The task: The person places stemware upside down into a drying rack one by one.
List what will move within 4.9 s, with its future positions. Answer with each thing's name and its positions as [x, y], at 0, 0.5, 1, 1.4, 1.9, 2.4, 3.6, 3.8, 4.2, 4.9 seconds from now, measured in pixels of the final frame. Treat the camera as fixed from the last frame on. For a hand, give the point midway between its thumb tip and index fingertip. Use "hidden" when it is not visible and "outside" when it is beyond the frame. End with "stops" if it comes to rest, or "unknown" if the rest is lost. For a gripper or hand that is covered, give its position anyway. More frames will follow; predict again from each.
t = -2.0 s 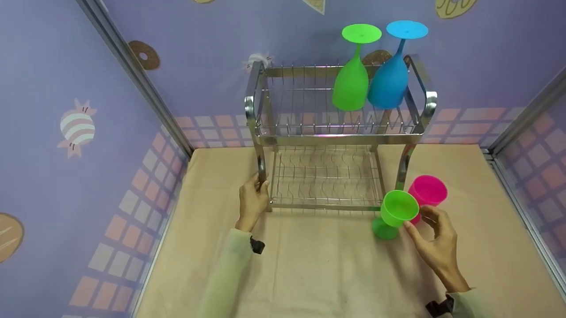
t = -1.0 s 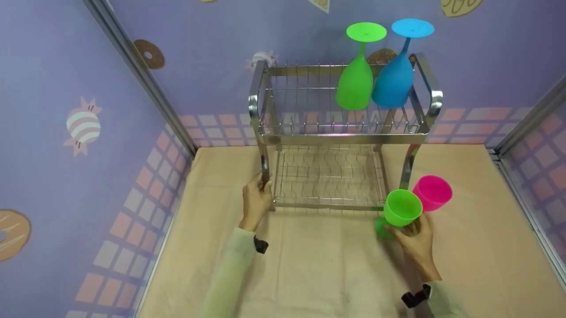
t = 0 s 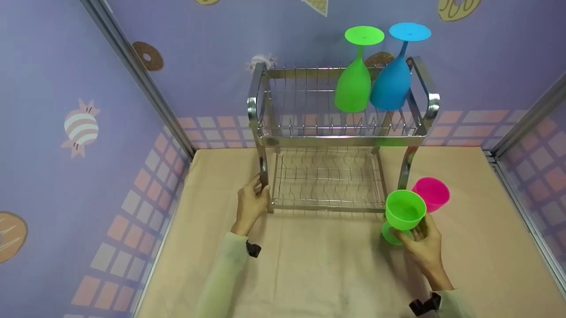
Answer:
green plastic goblet: [403, 215] [405, 208] [404, 201] [398, 199] [388, 197] [375, 198] [369, 200] [364, 197] [358, 194] [366, 198]
left hand: [264, 177] [261, 178] [281, 185] [300, 194] [326, 195] [338, 195] [341, 195] [337, 194] [330, 192] [336, 195]
right hand: [398, 215] [405, 210] [405, 201] [396, 197] [385, 194] [372, 193] [365, 197] [365, 201] [366, 215] [367, 198]

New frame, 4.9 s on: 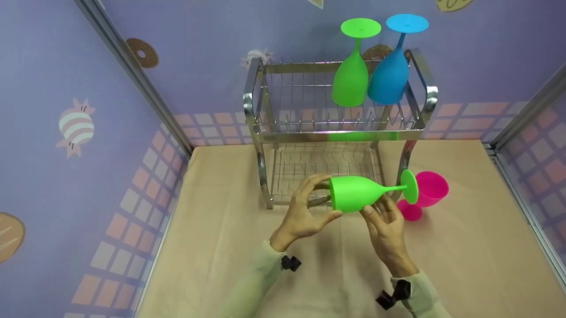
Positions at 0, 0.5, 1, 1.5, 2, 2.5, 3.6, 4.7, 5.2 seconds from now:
green plastic goblet: [363, 193] [367, 193] [367, 191] [371, 176] [368, 145] [358, 99] [315, 65] [311, 70] [311, 73]
left hand: [335, 191] [336, 191] [315, 187] [274, 180] [260, 177] [262, 178] [265, 179] stops
right hand: [365, 193] [364, 189] [365, 187] [371, 169] [368, 140] [356, 93] [309, 60] stops

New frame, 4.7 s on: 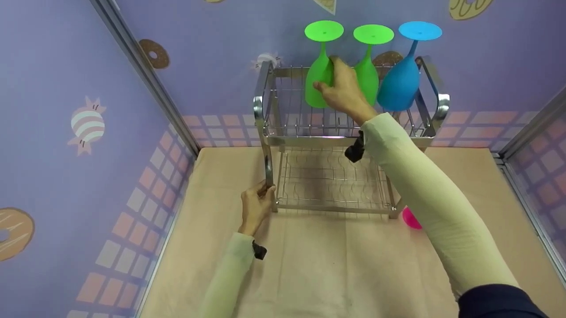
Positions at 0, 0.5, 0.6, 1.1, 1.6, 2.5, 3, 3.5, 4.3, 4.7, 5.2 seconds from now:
pink plastic goblet: [412, 216] [412, 216] [412, 216] [412, 216] [412, 216] [412, 216] [412, 216] [412, 216] [412, 216] [412, 216] [440, 197]
right hand: [318, 67] [319, 69] [320, 67] [327, 67] [353, 76] [434, 124] [452, 153] [460, 183] [444, 206] [432, 203] [423, 199]

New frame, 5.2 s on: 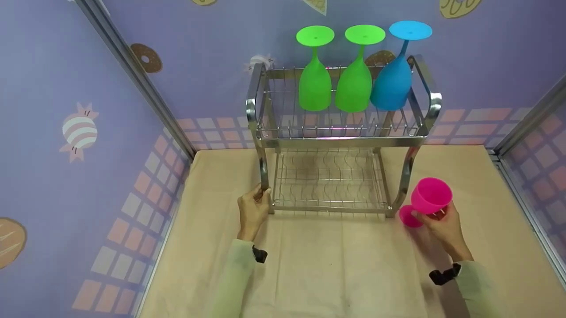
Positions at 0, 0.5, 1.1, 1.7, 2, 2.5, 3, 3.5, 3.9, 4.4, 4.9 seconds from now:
pink plastic goblet: [429, 200] [434, 201] [441, 202] [430, 207] [417, 208] [402, 210] [383, 213] [374, 212] [369, 212] [370, 212] [359, 206]
left hand: [266, 183] [268, 185] [267, 185] [262, 187] [267, 187] [299, 200] [319, 205] [337, 205] [343, 207] [344, 206] [331, 201]
right hand: [419, 198] [424, 199] [432, 202] [425, 207] [414, 208] [396, 208] [378, 209] [368, 208] [364, 209] [364, 210] [367, 218]

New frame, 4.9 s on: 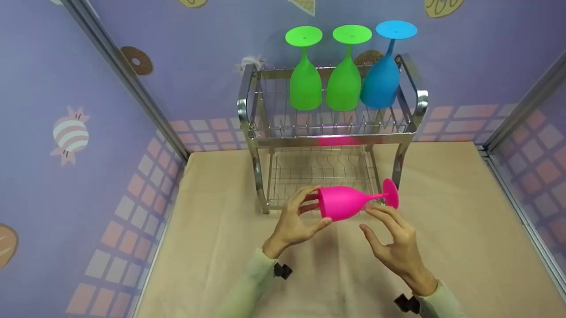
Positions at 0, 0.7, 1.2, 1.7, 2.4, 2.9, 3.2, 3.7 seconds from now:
pink plastic goblet: [349, 201] [355, 203] [358, 202] [357, 191] [326, 150] [287, 98] [273, 71] [263, 61]
left hand: [323, 199] [327, 201] [329, 201] [303, 193] [256, 180] [259, 179] stops
right hand: [359, 214] [359, 200] [361, 196] [361, 184] [329, 140] [283, 91] [265, 64] [255, 52]

